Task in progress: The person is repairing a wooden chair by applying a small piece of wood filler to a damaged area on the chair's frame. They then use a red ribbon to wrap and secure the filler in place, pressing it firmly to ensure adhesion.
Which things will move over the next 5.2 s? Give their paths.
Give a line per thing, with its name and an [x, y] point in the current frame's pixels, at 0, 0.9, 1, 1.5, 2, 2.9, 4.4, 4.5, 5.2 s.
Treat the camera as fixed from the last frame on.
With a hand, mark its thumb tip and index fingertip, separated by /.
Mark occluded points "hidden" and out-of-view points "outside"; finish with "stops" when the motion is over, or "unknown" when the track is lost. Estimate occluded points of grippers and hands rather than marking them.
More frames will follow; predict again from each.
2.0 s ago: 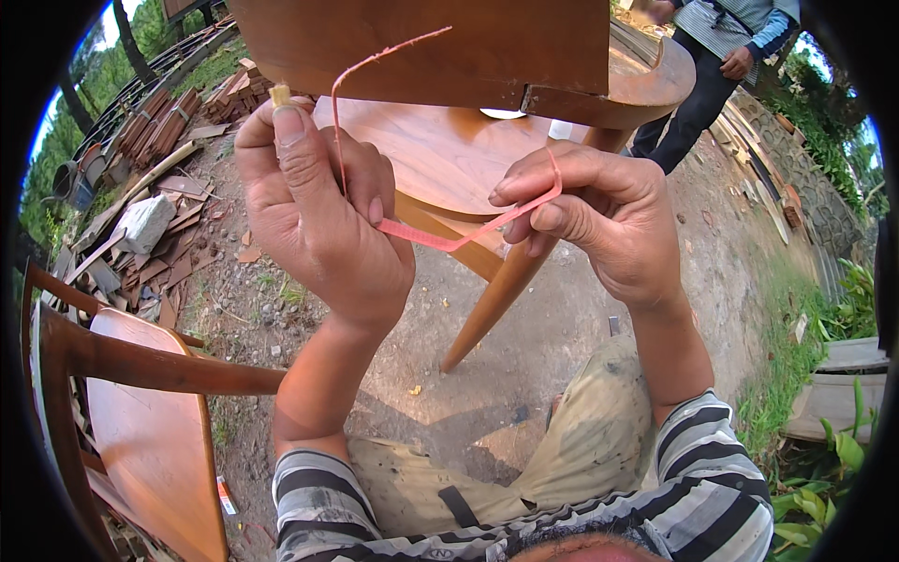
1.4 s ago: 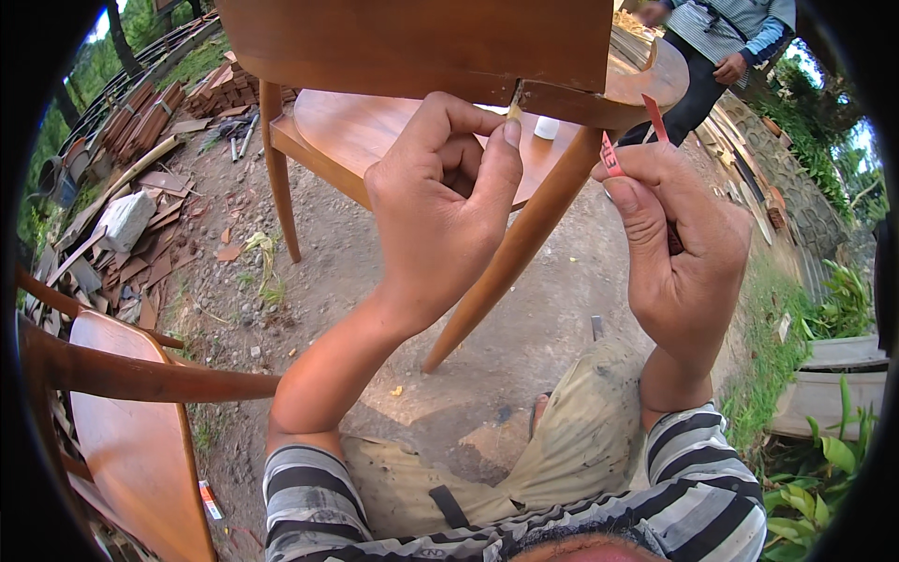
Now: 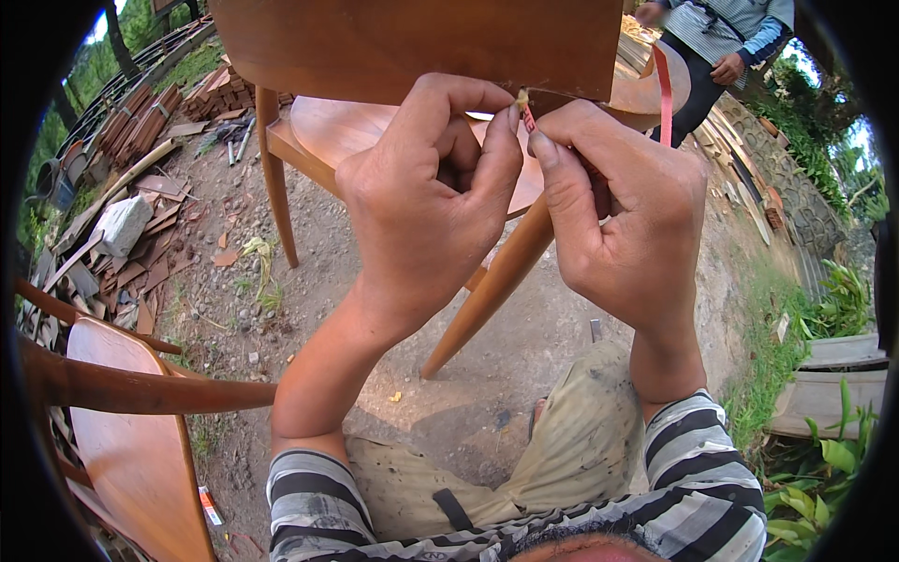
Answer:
red plastic strap: [664, 91] [669, 89] [663, 90] [671, 81] [672, 82] [678, 85] [538, 240] [553, 231] [611, 209]
yellowish filler piece: [521, 101] [521, 98] [519, 96] [522, 96] [522, 97] hidden [493, 228] [505, 218] [552, 191]
left hand: [504, 113]/[496, 102] [504, 115]/[494, 101] [503, 113]/[493, 100] [509, 120]/[500, 102] [509, 121]/[503, 102] [418, 88]/[453, 93] [411, 148]/[503, 132] [424, 149]/[506, 136] [540, 202]/[541, 173]
right hand: [558, 138]/[556, 146] [559, 130]/[560, 139] [565, 133]/[564, 144] [551, 129]/[553, 132] [556, 133]/[556, 132] [551, 130]/[553, 132] [520, 241]/[528, 226] [533, 231]/[540, 216] [582, 214]/[593, 196]

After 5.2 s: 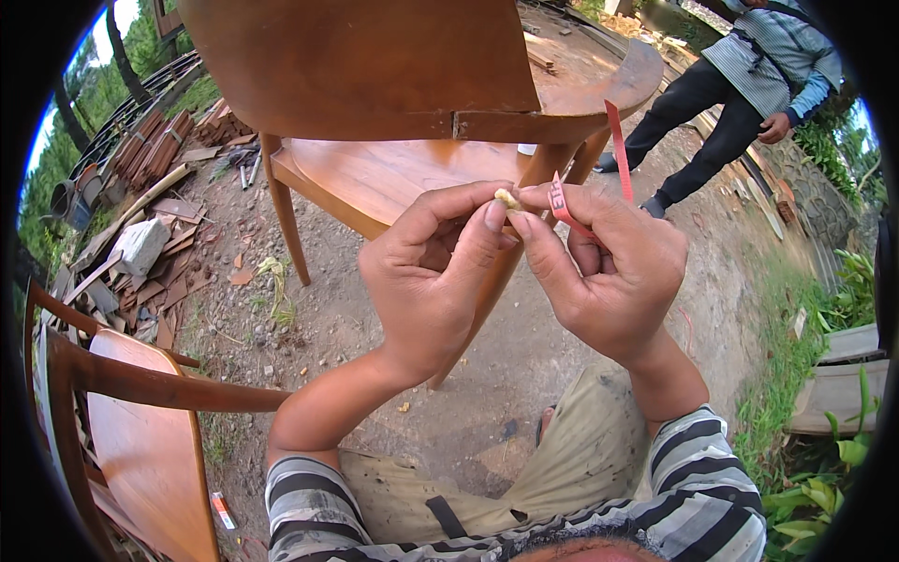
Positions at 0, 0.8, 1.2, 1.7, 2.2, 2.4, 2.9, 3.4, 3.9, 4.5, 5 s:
red plastic strap: [565, 211] [616, 190] [618, 188] [584, 200] [562, 145] [614, 127] [616, 96] [609, 88] [601, 90] [595, 90] [611, 87]
yellowish filler piece: [506, 200] [485, 196] [435, 191] hidden hidden hidden hidden hidden hidden hidden [418, 208]
yellowish filler piece: hidden [562, 172] [556, 172] [516, 191] [470, 148] [469, 128] [459, 120] [461, 119] stops
left hand: [495, 211]/[498, 184] [480, 196]/[482, 187] [424, 187]/[423, 175] [479, 185]/[479, 172] [473, 166]/[477, 158] [468, 149]/[464, 147] [461, 136]/[452, 146] [457, 145]/[448, 133] stops
right hand: [537, 219]/[545, 200] [575, 177]/[581, 168] [574, 174]/[578, 169] [535, 194]/[540, 185] [543, 168]/[538, 171] [520, 175]/[517, 164] [499, 154]/[491, 151] [480, 136]/[491, 142] [483, 143]/[495, 149] [483, 150]/[497, 159] [491, 143]/[502, 152]

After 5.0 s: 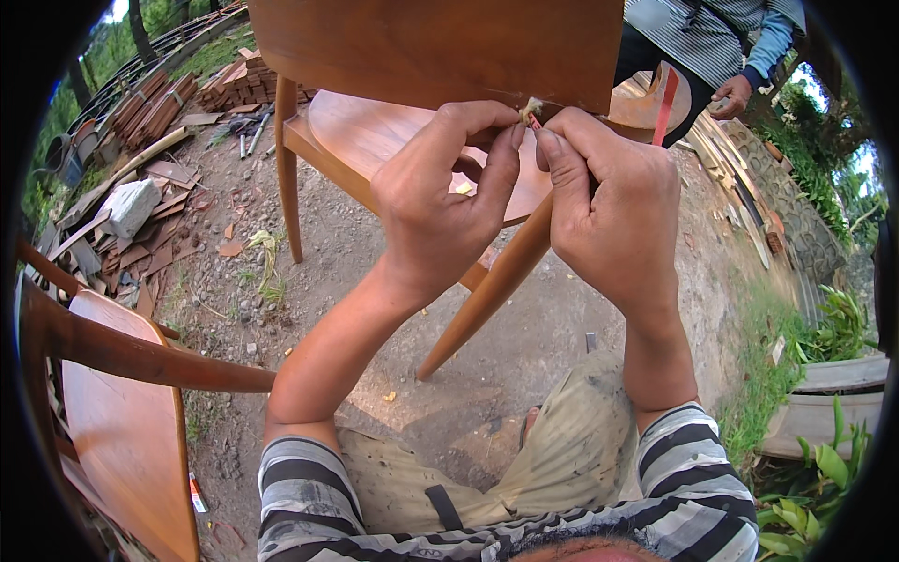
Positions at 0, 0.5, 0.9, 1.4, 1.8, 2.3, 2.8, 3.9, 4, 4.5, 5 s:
red plastic strap: [666, 107] [651, 101] [658, 95] [655, 106] [661, 110] [660, 108] [661, 109] [653, 108] [655, 110] [647, 111] [653, 116]
left hand: [514, 132]/[508, 117] [517, 126]/[509, 114] [518, 126]/[509, 115] [518, 137]/[512, 143] [520, 133]/[519, 138] stops
right hand: [548, 136]/[555, 146] [551, 137]/[560, 152] [546, 124]/[553, 139] [544, 149]/[550, 162] [546, 135]/[549, 151] [547, 138]/[549, 155] [547, 134]/[546, 148] [538, 140]/[547, 156] [534, 140]/[545, 157] [542, 146]/[548, 163] [553, 147]/[554, 165]

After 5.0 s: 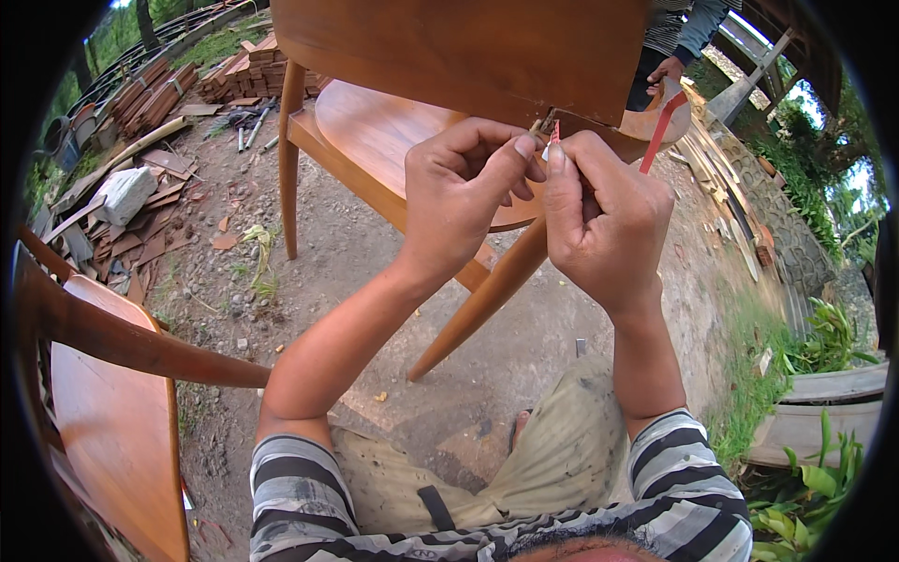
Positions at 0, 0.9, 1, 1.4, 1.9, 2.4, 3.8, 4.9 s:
red plastic strap: [659, 131] [654, 154] [655, 145] [665, 128] stops
left hand: [525, 144]/[532, 147] [525, 141]/[521, 145] [527, 140]/[522, 146] [527, 143]/[523, 147] [528, 141]/[517, 147] [527, 142]/[520, 131] stops
right hand: [563, 155]/[563, 172] [569, 187]/[565, 196] [557, 171]/[557, 177] [553, 150]/[557, 157] [553, 150]/[559, 146] [558, 144]/[557, 149] [555, 142]/[561, 153] [561, 146]/[563, 157]

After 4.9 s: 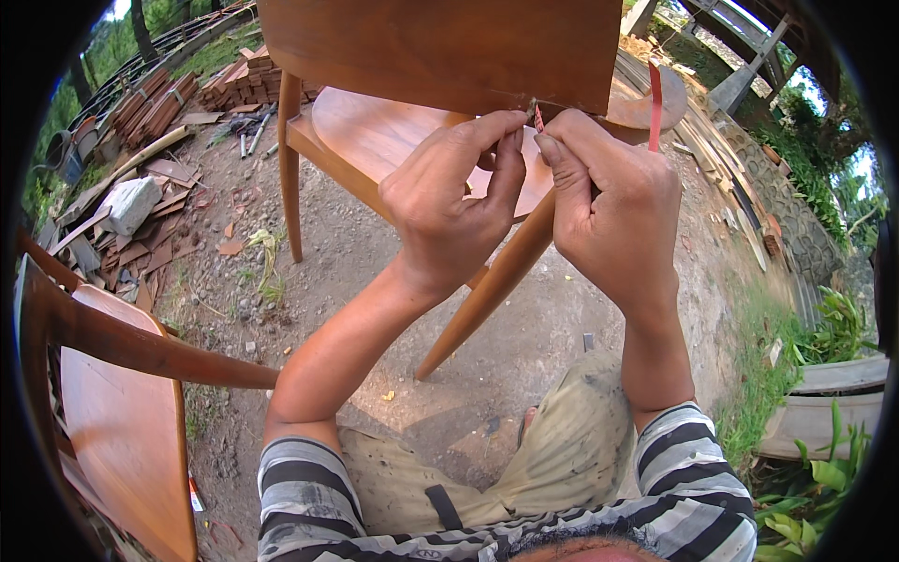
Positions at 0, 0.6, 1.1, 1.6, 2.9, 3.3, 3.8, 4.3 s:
red plastic strap: [656, 108] [658, 140] [647, 219] [624, 222] [596, 240] [612, 220] hidden hidden
yellowish filler piece: hidden hidden [478, 186] hidden [552, 239] [541, 226] [482, 185] hidden
yellowish filler piece: [532, 105] [514, 102] [498, 100] [498, 100] [498, 100] [498, 100] [498, 100] hidden
left hand: [509, 141]/[511, 122] [497, 137]/[540, 99] [445, 160]/[437, 150] [466, 186]/[454, 179] [557, 239]/[546, 226] [550, 220]/[547, 217] [498, 181]/[489, 182] [534, 160]/[536, 155]
right hand: [550, 138]/[554, 149] [574, 170]/[574, 174] [609, 267]/[611, 270] [599, 265]/[599, 266] [580, 243]/[572, 237] [603, 234]/[588, 227] [528, 157]/[535, 164] unknown

